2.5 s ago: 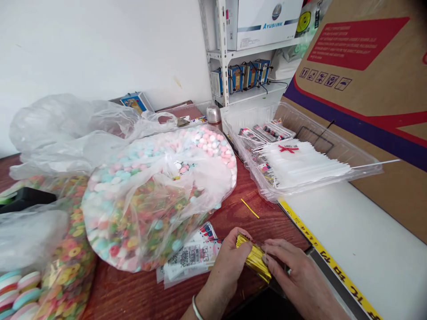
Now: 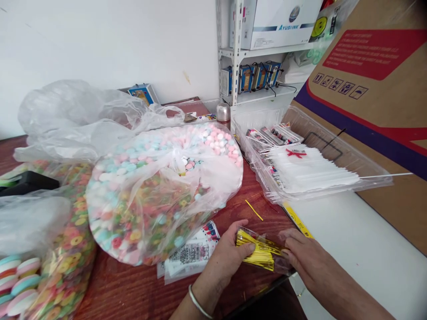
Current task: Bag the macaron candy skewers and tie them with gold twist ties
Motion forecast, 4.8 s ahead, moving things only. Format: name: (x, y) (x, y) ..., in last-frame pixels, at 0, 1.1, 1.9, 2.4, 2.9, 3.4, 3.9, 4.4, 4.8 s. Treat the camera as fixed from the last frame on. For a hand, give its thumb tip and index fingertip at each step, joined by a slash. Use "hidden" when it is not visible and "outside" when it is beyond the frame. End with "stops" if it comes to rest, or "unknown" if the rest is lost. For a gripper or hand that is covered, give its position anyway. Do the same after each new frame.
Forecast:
clear packet of gold twist ties: (258, 250) (318, 149) (271, 163) (272, 166) stops
small bunch of gold twist ties: hidden hidden hidden hidden hidden (274, 271) (271, 270) (262, 245) (257, 231)
left hand: (258, 247)/(249, 223) (314, 148)/(302, 141) (272, 157)/(268, 153) (330, 266)/(330, 238) (283, 278)/(282, 284) (283, 280)/(286, 294) (270, 277)/(271, 295) (259, 265)/(267, 276) (255, 240)/(260, 242)

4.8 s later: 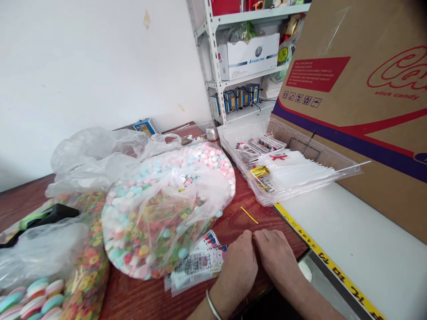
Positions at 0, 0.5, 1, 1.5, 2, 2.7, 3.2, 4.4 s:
small bunch of gold twist ties: (252, 233) (248, 221) (245, 221) (249, 224) stops
small printed candy bag: hidden hidden hidden (208, 259) (197, 265) (213, 262) (182, 283) outside
left hand: (251, 242)/(257, 245) (243, 232)/(241, 216) (235, 238)/(235, 224) (201, 285)/(200, 267) (222, 297)/(230, 287) (200, 278)/(229, 239) (179, 281)/(181, 270) outside
right hand: (263, 241)/(255, 242) (268, 219)/(267, 212) (261, 220)/(259, 218) (225, 261)/(221, 251) (225, 253)/(217, 253) (225, 242)/(221, 250) (196, 272)/(199, 272) outside

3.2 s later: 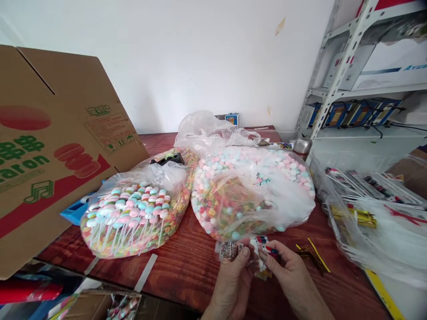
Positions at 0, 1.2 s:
small printed candy bag: (246, 250) (201, 250)
left hand: (246, 247)/(245, 240) (196, 243)/(197, 251)
right hand: (260, 252)/(257, 254) (222, 259)/(219, 252)

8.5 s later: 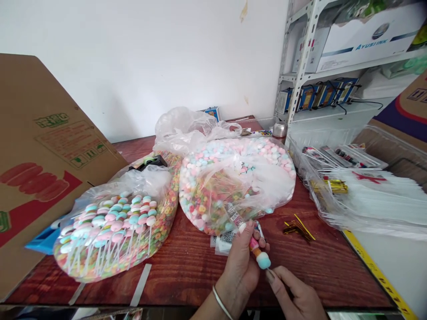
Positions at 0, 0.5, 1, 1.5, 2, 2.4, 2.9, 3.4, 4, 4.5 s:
small printed candy bag: (244, 229) (236, 234) (242, 240) (243, 246) (242, 226) (243, 225) (251, 227) (244, 229) (254, 232) (262, 235)
macaron candy skewer: (258, 252) (248, 253) (248, 250) (246, 249) (244, 229) (245, 228) (252, 230) (246, 233) (253, 235) (260, 236)
left hand: (250, 221)/(254, 224) (234, 220)/(239, 218) (234, 220)/(241, 217) (242, 226)/(248, 234) (260, 244)/(268, 245) (257, 246)/(259, 247) (259, 248)/(265, 249) (260, 250)/(259, 246) unknown

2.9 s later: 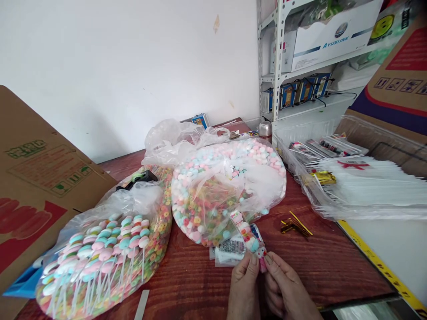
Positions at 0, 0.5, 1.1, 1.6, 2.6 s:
small printed candy bag: (247, 234) (240, 237) (250, 239) (259, 240) (253, 232)
macaron candy skewer: (248, 236) (242, 242) (250, 242) (257, 242) (252, 234)
right hand: (266, 258)/(265, 271) (261, 267)/(259, 277) (291, 253)/(287, 261) (327, 223)/(324, 230) (250, 253)/(248, 255)

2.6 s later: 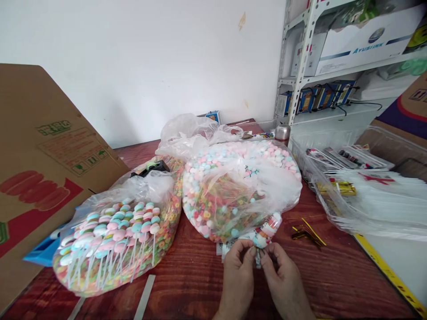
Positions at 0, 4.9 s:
left hand: (254, 249)/(258, 251) (276, 281)/(286, 284)
right hand: (262, 252)/(258, 254) (273, 246)/(265, 244)

